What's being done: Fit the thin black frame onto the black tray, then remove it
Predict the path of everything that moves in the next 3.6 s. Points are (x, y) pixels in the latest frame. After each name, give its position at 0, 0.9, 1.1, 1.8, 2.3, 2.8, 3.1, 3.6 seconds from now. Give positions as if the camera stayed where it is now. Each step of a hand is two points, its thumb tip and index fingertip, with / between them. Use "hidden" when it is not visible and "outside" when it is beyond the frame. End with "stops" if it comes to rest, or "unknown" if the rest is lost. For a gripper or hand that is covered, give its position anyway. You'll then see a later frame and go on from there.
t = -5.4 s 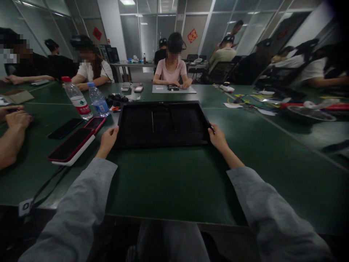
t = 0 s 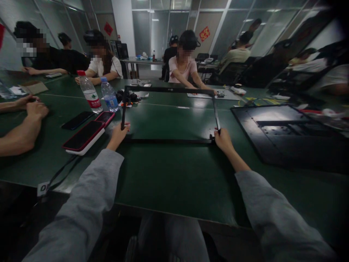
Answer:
thin black rectangular frame: (170, 115) (168, 127) stops

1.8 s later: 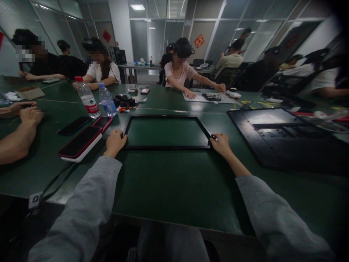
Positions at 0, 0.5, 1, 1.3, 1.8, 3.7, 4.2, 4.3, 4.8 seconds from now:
thin black rectangular frame: (166, 132) (166, 132) (165, 131) (166, 131) (165, 131) (172, 122) (173, 106) (172, 105) (173, 103)
black plastic tray: (282, 138) (282, 138) (282, 138) (282, 138) (282, 138) hidden hidden hidden (198, 127)
left hand: (126, 135)/(124, 134) (126, 135)/(124, 135) (125, 135)/(124, 133) (126, 135)/(124, 135) (126, 135)/(124, 135) (142, 139)/(137, 138) (139, 133)/(134, 133) (138, 132)/(133, 131) (135, 132)/(130, 131)

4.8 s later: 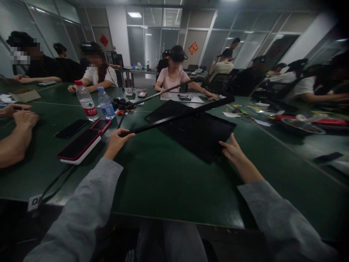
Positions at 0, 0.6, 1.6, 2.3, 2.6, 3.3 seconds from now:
thin black rectangular frame: (170, 106) (170, 124) (167, 130) stops
black plastic tray: (194, 129) (166, 130) stops
left hand: (135, 134)/(129, 133) (138, 141)/(133, 137) (125, 133)/(121, 129) (121, 135)/(119, 132) stops
right hand: (217, 140)/(229, 127) (214, 133)/(216, 127) (208, 141)/(209, 132) (208, 137)/(209, 129) stops

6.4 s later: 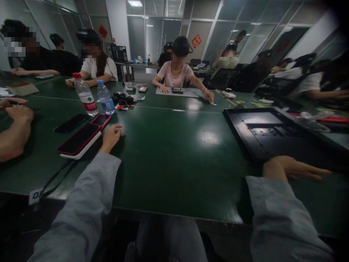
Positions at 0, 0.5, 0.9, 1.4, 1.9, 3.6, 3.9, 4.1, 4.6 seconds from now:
thin black rectangular frame: hidden (284, 122) (236, 105) (179, 110) (165, 127) (165, 130) (164, 130) (165, 129) (167, 128)
left hand: (120, 131)/(121, 128) (121, 130)/(122, 128) (121, 127)/(122, 125) (127, 123)/(121, 118) (124, 131)/(122, 129) (121, 130)/(123, 130) unknown

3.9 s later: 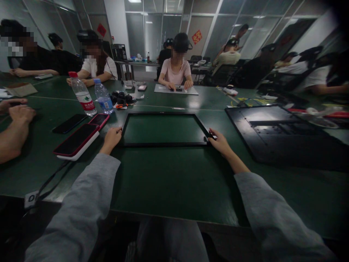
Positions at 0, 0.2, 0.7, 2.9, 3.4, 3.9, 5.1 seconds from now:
thin black rectangular frame: (164, 129) (164, 128) (166, 127) (170, 94) (172, 117) (168, 120) (168, 122)
black plastic tray: (278, 133) (278, 133) (278, 133) (199, 122) (168, 123) stops
right hand: (207, 138)/(207, 129) (206, 137)/(207, 129) (210, 136)/(212, 128) (217, 134)/(231, 121) (234, 117)/(217, 122) unknown

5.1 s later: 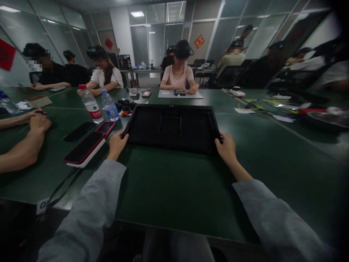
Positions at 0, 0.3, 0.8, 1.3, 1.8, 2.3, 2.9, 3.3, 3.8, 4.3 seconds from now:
right hand: (217, 139)/(216, 132) (219, 138)/(217, 131) (217, 138)/(216, 130) (216, 138)/(216, 131) (216, 137)/(217, 130) (218, 137)/(219, 129) (217, 138)/(217, 131) (221, 133)/(229, 120) (229, 130)/(242, 117) (216, 138)/(217, 131)

